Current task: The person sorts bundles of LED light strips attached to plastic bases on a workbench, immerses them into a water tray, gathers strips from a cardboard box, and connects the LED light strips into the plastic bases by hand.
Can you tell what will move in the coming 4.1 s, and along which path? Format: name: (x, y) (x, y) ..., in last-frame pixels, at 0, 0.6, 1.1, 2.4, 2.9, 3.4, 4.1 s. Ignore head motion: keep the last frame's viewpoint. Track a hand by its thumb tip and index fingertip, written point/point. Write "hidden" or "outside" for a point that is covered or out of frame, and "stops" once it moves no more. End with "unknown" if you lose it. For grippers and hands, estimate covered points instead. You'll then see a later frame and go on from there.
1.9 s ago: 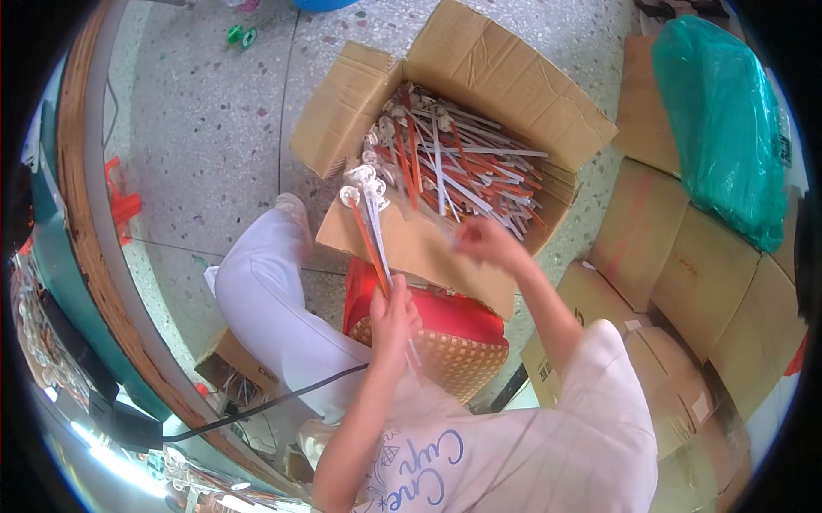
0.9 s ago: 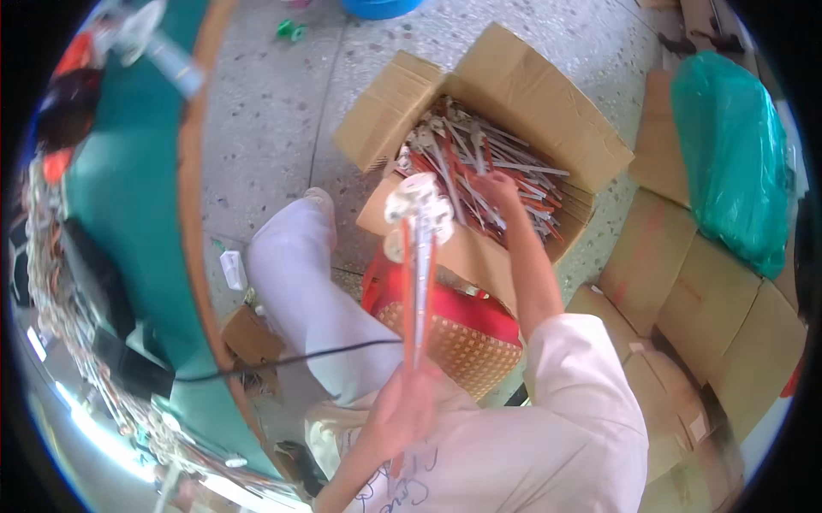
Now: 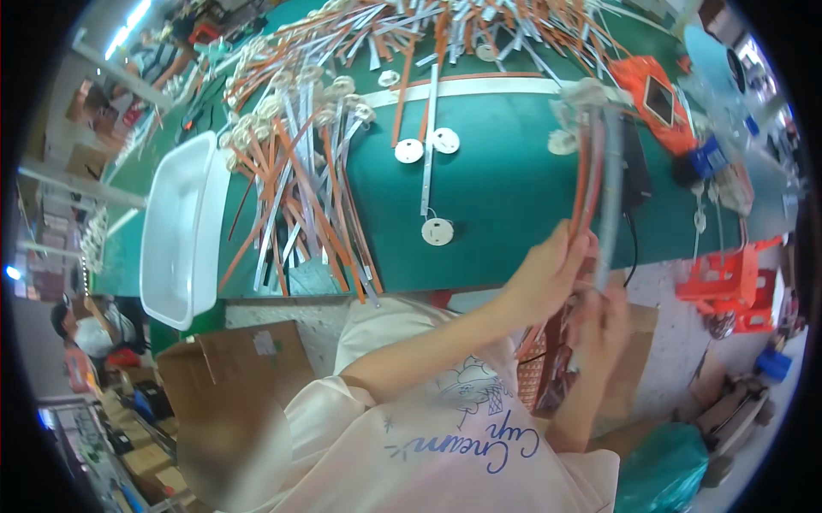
bundle of LED strips with white bases: (588, 205) (504, 95) (483, 123) stops
LED strip with round white base: (425, 118) (425, 118) (442, 155) (520, 161) (507, 179) (512, 185) (521, 194)
left hand: (582, 234)/(591, 239) (530, 168)/(512, 140) (451, 198)/(460, 182) (438, 242)/(422, 213) (416, 218)/(396, 195) (424, 219)/(386, 178) (417, 232)/(382, 194)
right hand: (594, 295)/(593, 292) (455, 136)/(454, 123) (472, 208)/(473, 194) (488, 159)/(465, 170) (454, 199)/(462, 168) (452, 199)/(461, 174) (448, 207)/(454, 189)

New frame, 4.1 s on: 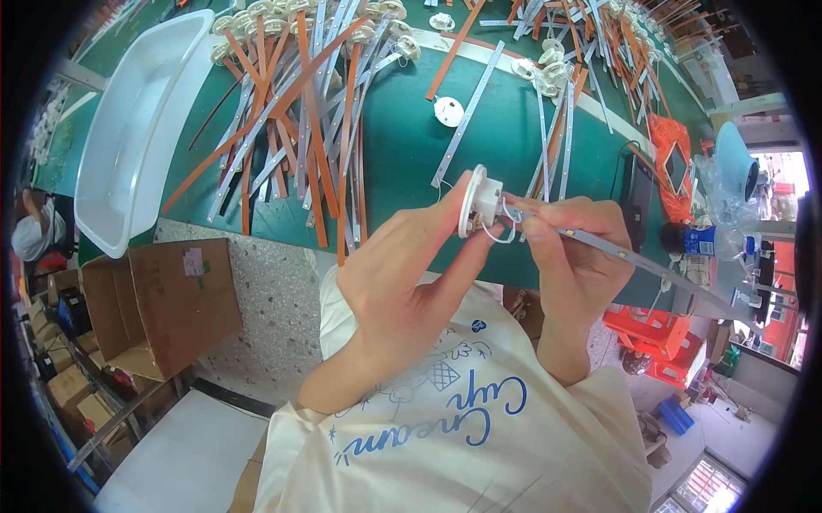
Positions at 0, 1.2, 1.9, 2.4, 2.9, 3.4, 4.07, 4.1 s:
LED strip with round white base: (597, 244) (626, 126) hidden hidden hidden hidden hidden hidden
LED strip with round white base: (452, 54) (452, 54) (452, 54) (448, 79) (447, 93) (536, 132) (571, 223) (570, 221)
left hand: (476, 232)/(462, 179) (481, 238)/(466, 167) (421, 183)/(415, 137) (440, 157)/(428, 132) (418, 171)/(393, 133) (464, 238)/(467, 203) (434, 214)/(430, 183) (436, 215)/(428, 177)
right hand: (533, 227)/(556, 218) (585, 111)/(587, 99) (486, 71)/(465, 59) (435, 110)/(442, 91) (440, 112)/(443, 111) (539, 132)/(519, 131) (508, 200)/(493, 181) (510, 200)/(495, 181)

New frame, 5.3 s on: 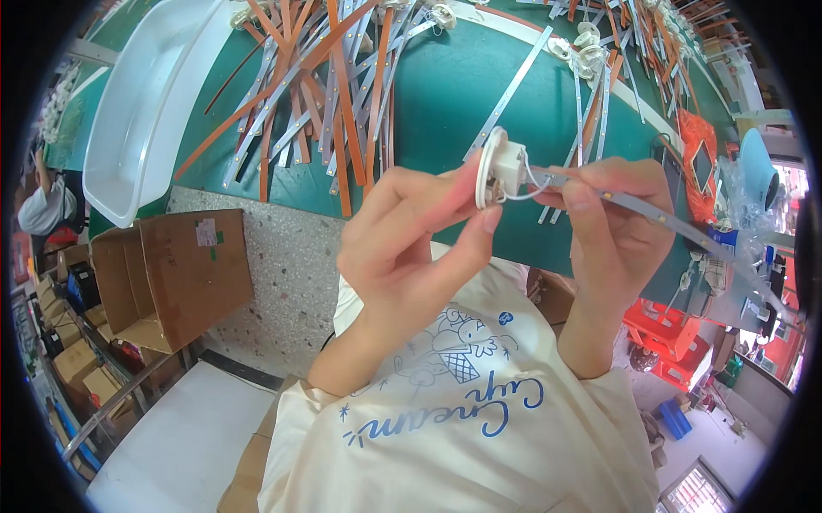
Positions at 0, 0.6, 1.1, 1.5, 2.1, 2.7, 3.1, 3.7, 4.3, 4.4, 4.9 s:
LED strip with round white base: (616, 200) (625, 129) (584, 107) (584, 49) hidden hidden hidden hidden hidden hidden hidden
LED strip with round white base: (506, 96) (506, 96) (502, 130) (511, 137) (524, 118) (502, 154) (612, 221) (606, 251) (600, 243) (599, 246) (604, 252)
left hand: (489, 217)/(475, 160) (482, 206)/(465, 140) (473, 237)/(470, 217) (491, 284)/(498, 258) (487, 267)/(491, 244) (491, 302)/(502, 284) (480, 254)/(471, 215) (486, 228)/(480, 193) (494, 229)/(478, 162) (487, 228)/(473, 165) (478, 236)/(471, 188)
right hand: (575, 187)/(593, 173) (561, 112)/(555, 99) (523, 45)/(512, 31) outside unknown

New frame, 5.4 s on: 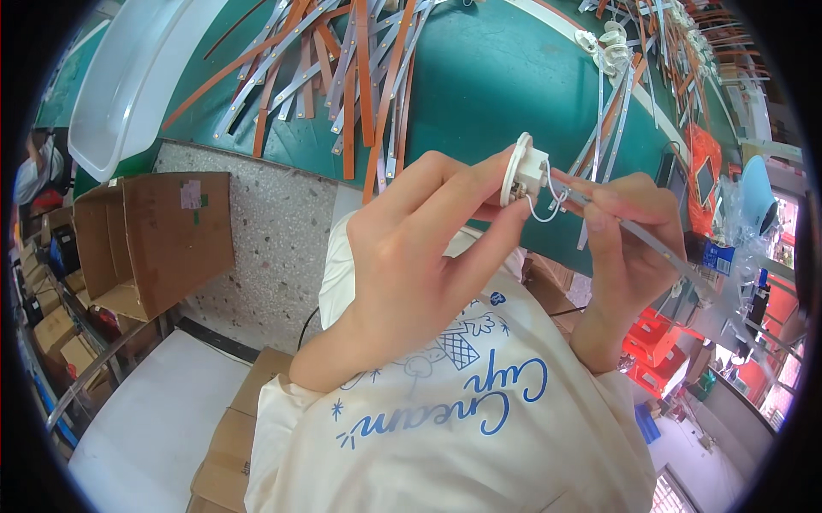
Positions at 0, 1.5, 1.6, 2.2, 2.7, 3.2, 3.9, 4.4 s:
LED strip with round white base: (632, 231) outside hidden hidden hidden hidden hidden hidden
LED strip with round white base: hidden hidden hidden (595, 111) (648, 69) (705, 161) (653, 236) (648, 200)
left hand: (502, 208)/(507, 160) (347, 201)/(324, 160) (331, 193)/(310, 156) (353, 179)/(352, 144) (411, 186)/(413, 146) (545, 190)/(560, 117) (539, 157)/(569, 129) (550, 157)/(544, 98)

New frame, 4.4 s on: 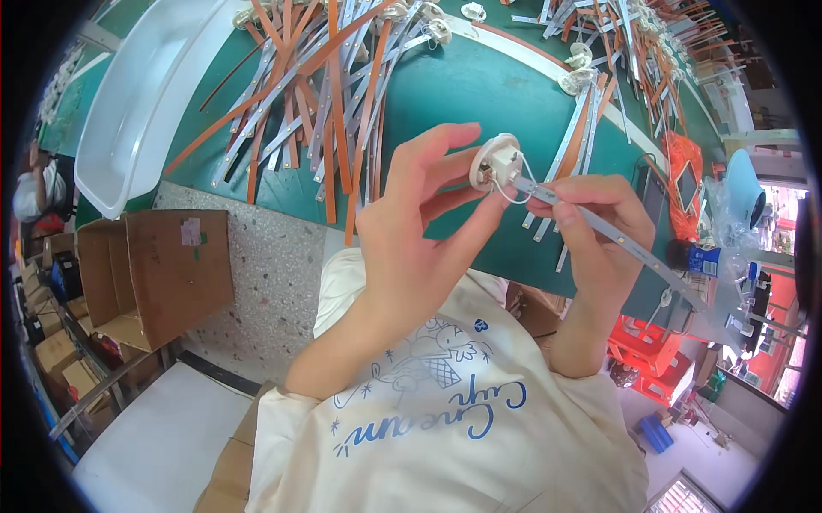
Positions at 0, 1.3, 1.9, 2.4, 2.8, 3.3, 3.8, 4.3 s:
LED strip with round white base: (591, 222) (588, 222) (581, 213) (567, 166) (437, 151) (434, 137) (418, 98) (418, 98)
left hand: (495, 195)/(484, 142) (480, 216)/(468, 165) (481, 221)/(468, 172) (467, 192)/(439, 128) (363, 201)/(347, 162) (405, 209)/(418, 174) (385, 168)/(388, 141) (348, 176)/(320, 131)
right hand: (556, 208)/(560, 189) (540, 211)/(553, 202) (542, 201)/(550, 193) (509, 136)/(508, 122) (511, 85)/(511, 67) (588, 127)/(598, 124) (516, 21)/(521, 10) (402, 8)/outside

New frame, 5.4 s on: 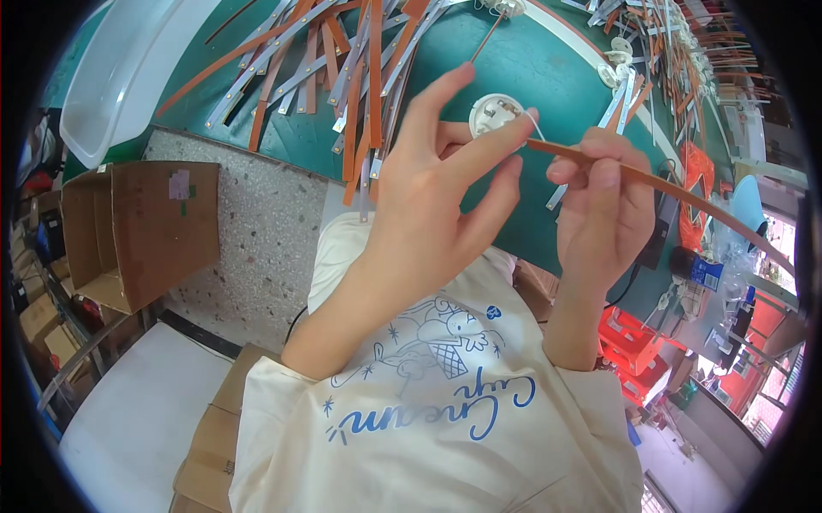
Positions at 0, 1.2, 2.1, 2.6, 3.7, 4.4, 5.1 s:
LED strip with round white base: (629, 174) (641, 210) (659, 204) (661, 209) (567, 76) stops
LED strip with round white base: hidden hidden hidden hidden (599, 170) (609, 149) (636, 139)
left hand: (494, 164)/(527, 127) (528, 164)/(525, 101) (517, 181)/(526, 131) (527, 190)/(533, 142) (457, 194)/(472, 149) (500, 158)/(506, 107) (536, 209)/(541, 196)
right hand: (603, 167)/(596, 140) (593, 185)/(615, 165) (586, 176)/(604, 164) (583, 181)/(593, 168) (602, 104)/(612, 83) (649, 192)/(651, 174) (656, 156)/(673, 138)

